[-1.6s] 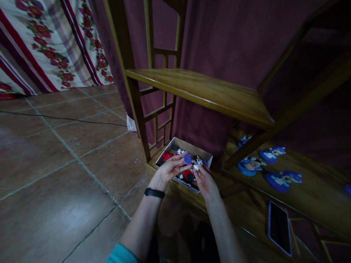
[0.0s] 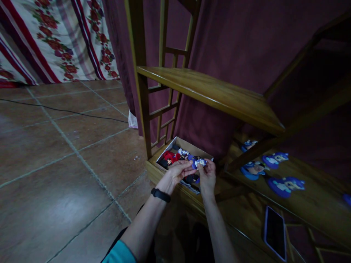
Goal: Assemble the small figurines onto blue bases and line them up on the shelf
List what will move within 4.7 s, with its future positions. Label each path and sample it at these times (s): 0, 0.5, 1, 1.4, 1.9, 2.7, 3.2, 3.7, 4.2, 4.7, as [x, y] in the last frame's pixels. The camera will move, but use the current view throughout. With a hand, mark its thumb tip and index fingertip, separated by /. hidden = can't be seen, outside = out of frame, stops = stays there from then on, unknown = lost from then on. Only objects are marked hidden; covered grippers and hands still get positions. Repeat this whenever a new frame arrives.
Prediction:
small white and purple figurine: [201, 163] [200, 163] [200, 163] [199, 164] [199, 163] [191, 166] [185, 183] [187, 228] [193, 235] [196, 238]
round blue-purple base: [194, 164] [194, 164] [195, 164] [195, 164] [194, 164] [188, 171] [183, 191] [185, 239] [191, 247] [195, 250]
left hand: [192, 162]/[193, 163] [192, 162]/[192, 163] [194, 163]/[192, 164] [194, 164]/[191, 165] [193, 163]/[190, 165] [189, 169]/[187, 167] [183, 189]/[182, 184] [184, 231]/[184, 227] [188, 238]/[189, 232] [192, 243]/[193, 240]
right hand: [201, 165]/[205, 161] [199, 165]/[203, 161] [199, 165]/[204, 162] [199, 165]/[203, 162] [198, 165]/[202, 160] [191, 170]/[191, 165] [189, 193]/[187, 186] [194, 243]/[190, 230] [202, 252]/[196, 237] [206, 251]/[200, 240]

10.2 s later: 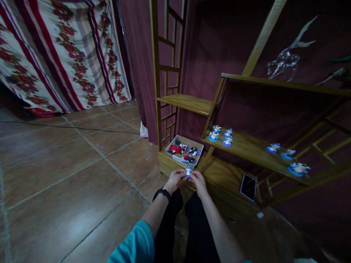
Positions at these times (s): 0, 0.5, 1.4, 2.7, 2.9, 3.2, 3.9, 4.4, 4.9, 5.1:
small white and purple figurine: [188, 172] [181, 166] [189, 171] stops
round blue-purple base: [188, 176] [182, 169] [189, 175] stops
left hand: [187, 173]/[186, 172] [180, 169]/[179, 168] [187, 173]/[186, 172] stops

